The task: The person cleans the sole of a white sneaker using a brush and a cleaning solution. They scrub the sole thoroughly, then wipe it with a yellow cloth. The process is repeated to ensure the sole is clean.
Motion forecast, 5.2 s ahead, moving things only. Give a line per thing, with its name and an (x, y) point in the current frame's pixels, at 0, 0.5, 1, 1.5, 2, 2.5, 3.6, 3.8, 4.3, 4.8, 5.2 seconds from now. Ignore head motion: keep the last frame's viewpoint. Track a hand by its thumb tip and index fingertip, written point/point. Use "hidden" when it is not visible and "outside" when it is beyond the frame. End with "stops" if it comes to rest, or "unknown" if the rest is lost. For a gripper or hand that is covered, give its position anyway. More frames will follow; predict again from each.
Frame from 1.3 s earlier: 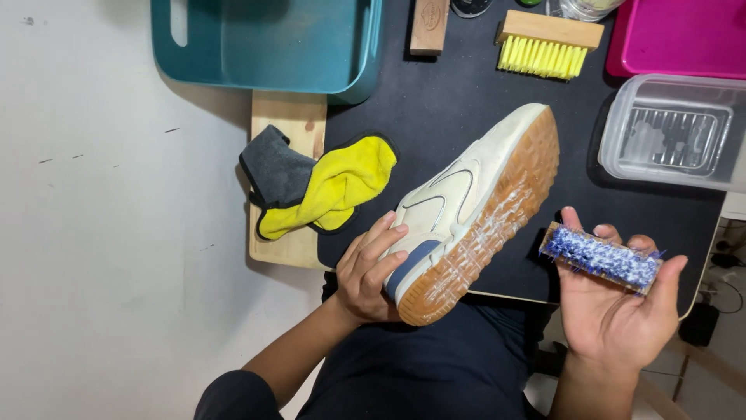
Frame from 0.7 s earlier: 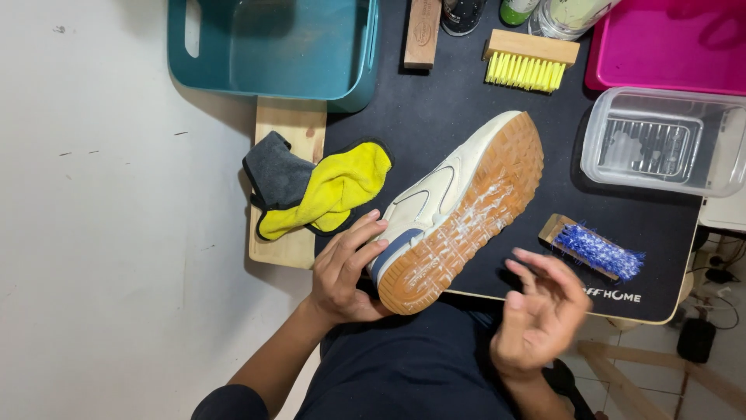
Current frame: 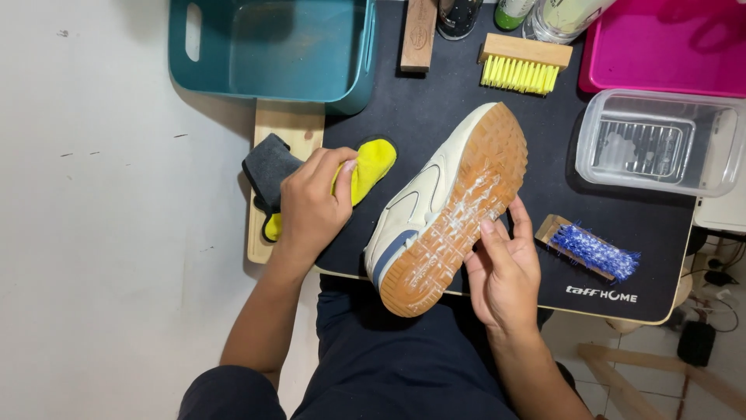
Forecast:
white sneaker with tan sole: (449, 210) (460, 215) (460, 209) (451, 210) (467, 208) (474, 200) (430, 215) (423, 219) (421, 220) (413, 209) (416, 216)
yellow and grey cloth: (312, 184) (384, 173) (376, 200) (354, 209) (385, 197) (408, 179) (337, 260) (304, 319) (421, 358) (462, 293) (493, 293)
left hand: (352, 159)/(357, 154) (434, 198)/(460, 199) (400, 240)/(432, 254) (350, 233)/(365, 234) (417, 233)/(441, 244) (457, 217)/(483, 206) (304, 305)/(318, 331) (253, 344)/(267, 371) (406, 393)/(437, 402) (456, 354)/(454, 325) (391, 348)/(404, 271)
right hand: (489, 227)/(509, 197) (487, 231)/(504, 206) (491, 231)/(512, 205) (491, 229)/(512, 202) (493, 231)/(514, 204) (501, 227)/(523, 198) (486, 206)/(500, 186) (485, 209)/(497, 186) (496, 263)/(469, 223) (472, 277)/(457, 232) (541, 301)/(471, 245)

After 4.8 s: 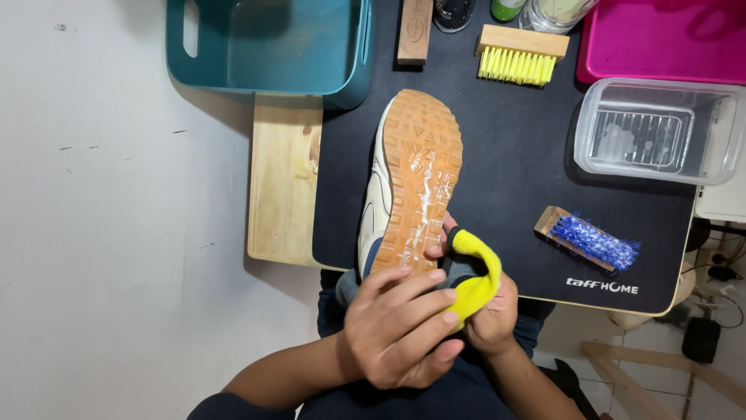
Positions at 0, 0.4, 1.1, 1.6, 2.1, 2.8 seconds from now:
white sneaker with tan sole: (410, 201) (412, 207) (393, 209) (400, 208) (395, 207) (392, 210)
yellow and grey cloth: (460, 283) (491, 283) (432, 178) (441, 211) (430, 180) (443, 215)
left hand: (454, 341)/(452, 313) (389, 337)/(402, 262) (410, 313)/(382, 262) (407, 316)/(386, 265) (394, 316)/(375, 262) (375, 323)/(363, 260)
right hand: (470, 269)/(456, 224) (540, 289)/(469, 236) (406, 175)/(410, 153) (437, 213)/(432, 209) (429, 180)/(431, 163) (450, 205)/(445, 193)

